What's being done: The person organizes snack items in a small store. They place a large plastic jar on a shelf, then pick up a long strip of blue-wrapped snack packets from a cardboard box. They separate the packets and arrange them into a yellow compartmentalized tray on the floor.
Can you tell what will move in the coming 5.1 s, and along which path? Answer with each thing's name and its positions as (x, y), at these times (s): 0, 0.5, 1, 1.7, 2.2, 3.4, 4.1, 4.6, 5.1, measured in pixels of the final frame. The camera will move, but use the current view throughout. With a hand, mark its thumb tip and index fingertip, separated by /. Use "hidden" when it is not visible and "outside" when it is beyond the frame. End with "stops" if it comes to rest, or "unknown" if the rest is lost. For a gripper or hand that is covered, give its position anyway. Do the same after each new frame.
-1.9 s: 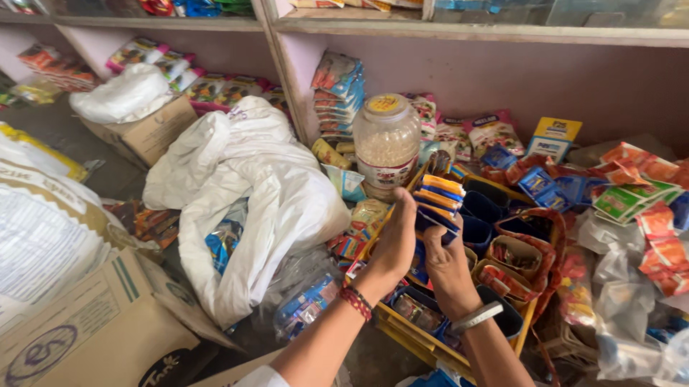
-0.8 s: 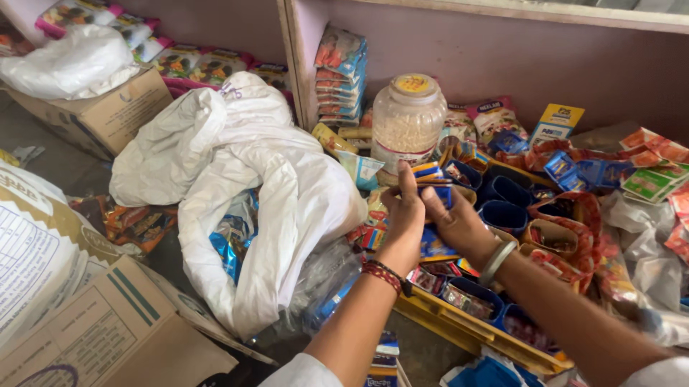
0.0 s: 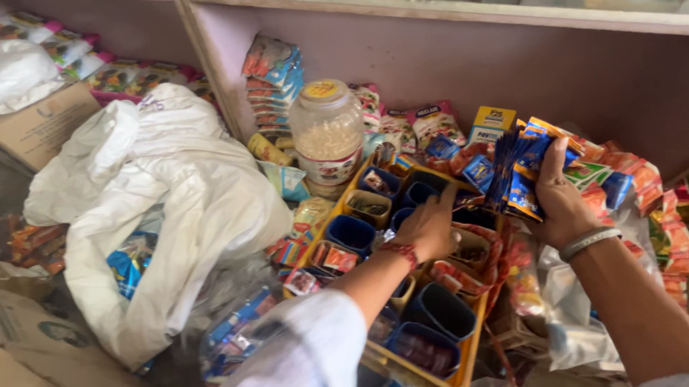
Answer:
stack of blue and orange sachets: (524, 172) (537, 180) (500, 221) (521, 232) (539, 217) (518, 225) (506, 224) (496, 227) (492, 230)
strip of orange-red sachets: (476, 275) (539, 272) (502, 284) (483, 306) (494, 312) stops
left hand: (454, 238)/(447, 192) (539, 319)/(530, 311) (495, 260)/(495, 238) (551, 305)/(536, 312) (477, 263)/(461, 245) (403, 214)/(402, 217) (395, 222)/(426, 202) (391, 228)/(402, 217) (449, 294)/(432, 286)
right hand: (524, 211)/(567, 144) (575, 147)/(517, 170) (491, 196)/(494, 224) (527, 199)/(509, 227) (551, 184)/(515, 208) (527, 192)/(497, 214) (519, 190)/(493, 214) (504, 191)/(476, 214) (501, 194)/(478, 216)

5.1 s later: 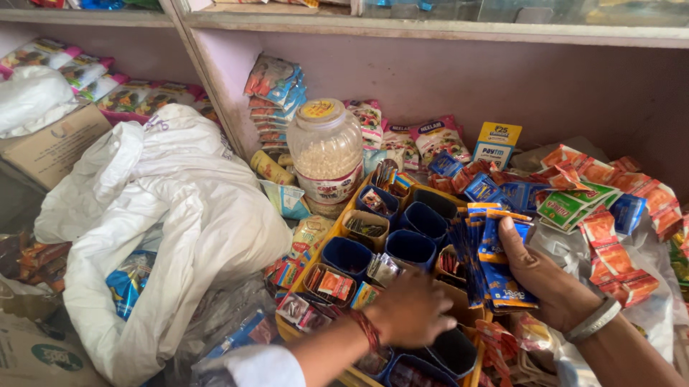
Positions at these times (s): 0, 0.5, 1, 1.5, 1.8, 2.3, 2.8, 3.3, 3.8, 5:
stack of blue and orange sachets: (493, 256) (494, 276) (489, 329) (475, 358) (475, 350) (478, 358) (481, 338) (475, 338) (480, 357) (475, 336)
left hand: (449, 323)/(431, 314) (419, 369)/(433, 352) (422, 366)/(425, 337) (401, 384)/(415, 356) (402, 378)/(412, 367) (399, 384)/(414, 370) (412, 380)/(439, 367) (404, 366)/(416, 354) (429, 340)/(453, 308) (433, 338)/(432, 326)
right hand: (502, 217)/(479, 240) (502, 239)/(480, 269) (480, 298)/(479, 320) (447, 341)/(455, 323) (443, 332)/(453, 304) (448, 341)/(471, 348) (442, 321)/(479, 306) (427, 331)/(451, 300) (431, 339)/(423, 312) (450, 327)/(436, 295)

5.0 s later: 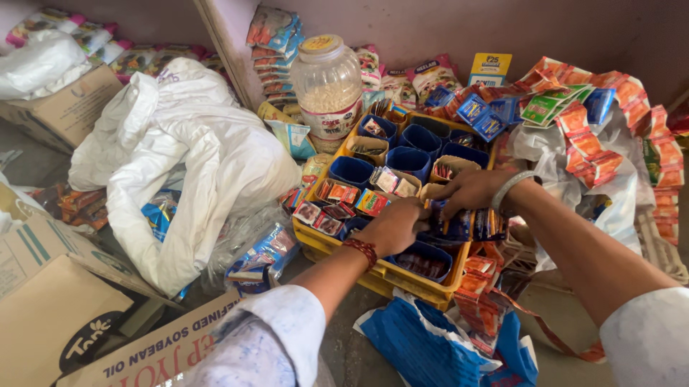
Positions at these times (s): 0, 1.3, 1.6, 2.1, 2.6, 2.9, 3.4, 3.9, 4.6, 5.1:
stack of blue and orange sachets: (465, 224) (463, 229) (461, 230) (458, 223) (453, 219) (454, 221) (448, 218) (451, 223) hidden hidden
left hand: (429, 228)/(429, 219) (420, 221)/(425, 213) (421, 223)/(423, 220) (430, 203)/(421, 205) (448, 211)/(430, 208) (422, 217)/(427, 195) (430, 234)/(427, 181) (432, 241)/(440, 201) (460, 256)/(441, 196) (442, 251)/(427, 223)
right hand: (444, 218)/(432, 199) (436, 222)/(449, 214) (432, 219)/(440, 214) (434, 196)/(448, 191) (457, 232)/(449, 201) (451, 232)/(451, 198) (461, 239)/(456, 198) (460, 235)/(452, 196) (451, 256)/(446, 208) (439, 267)/(430, 219)

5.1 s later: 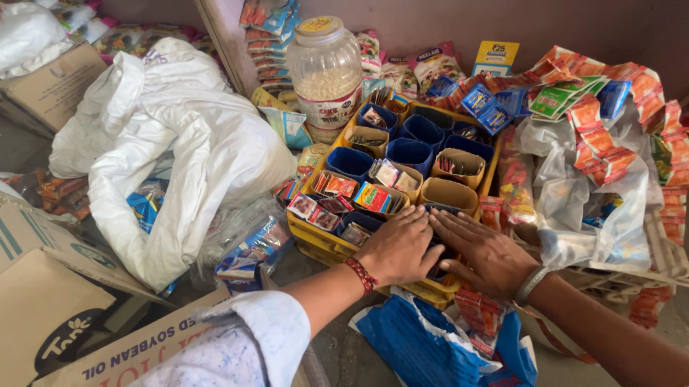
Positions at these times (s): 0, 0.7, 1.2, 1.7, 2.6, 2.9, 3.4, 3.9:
long strip of blue sachets: (232, 318) (232, 318) (232, 318) (229, 329) (275, 162) (288, 153) (336, 149) (325, 104)
left hand: (444, 248)/(429, 218) (348, 209)/(358, 198) (259, 303)/(222, 229) (214, 305)/(223, 294) (194, 13)/(214, 35) (233, 34)/(255, 55) (237, 8)/(267, 19) (298, 41)/(313, 34)
right hand: (441, 264)/(433, 215) (381, 229)/(376, 199) (259, 227)/(253, 209) (251, 231)/(249, 204) (209, 103)/(209, 105) (223, 88)/(227, 95) (284, 142)/(288, 161) outside

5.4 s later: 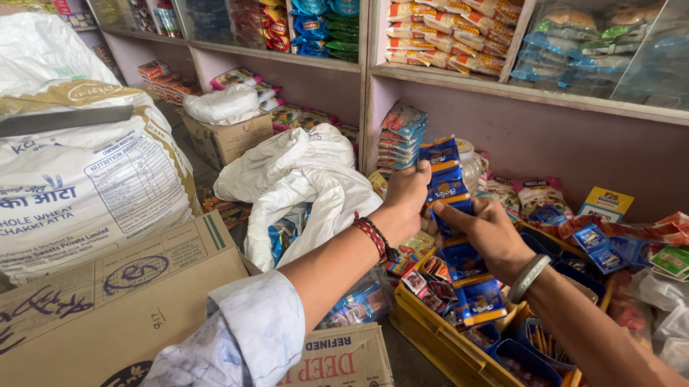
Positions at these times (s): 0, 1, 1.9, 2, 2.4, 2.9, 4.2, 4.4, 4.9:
long strip of blue sachets: (456, 229) (455, 232) (454, 234) (452, 237) (466, 221) (437, 217) (449, 215) (447, 213) (440, 212)
left hand: (425, 161)/(440, 172) (454, 170)/(459, 175) (424, 155)/(430, 164) (407, 145)/(414, 154) (452, 166)/(449, 180) (444, 166)/(448, 173) (463, 202)/(457, 193) (450, 187)/(447, 179) (439, 174)/(437, 171)
right hand: (438, 208)/(436, 218) (465, 204)/(449, 221) (465, 189)/(447, 206) (471, 185)/(453, 204) (505, 171)/(480, 173) (435, 218)/(430, 235) (460, 199)/(452, 199) (442, 223)/(436, 226) (438, 222)/(431, 231)

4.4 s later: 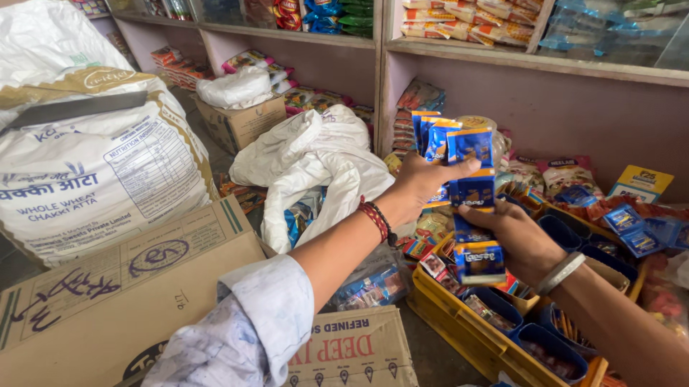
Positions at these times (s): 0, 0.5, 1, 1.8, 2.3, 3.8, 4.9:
long strip of blue sachets: (469, 193) (462, 193) (457, 194) (436, 166) (480, 184) (462, 171) (449, 184)
left hand: (472, 167)/(469, 158) (461, 153)/(459, 150) (455, 135)/(475, 149) (439, 124)/(453, 146) (478, 199)/(478, 185) (453, 134)/(451, 139) (427, 137)/(457, 158)
right hand: (463, 204)/(457, 207) (459, 203)/(452, 212) (447, 205)/(441, 215) (443, 247)/(447, 258) (480, 205)/(483, 169) (467, 194)/(459, 203) (451, 199)/(445, 204)

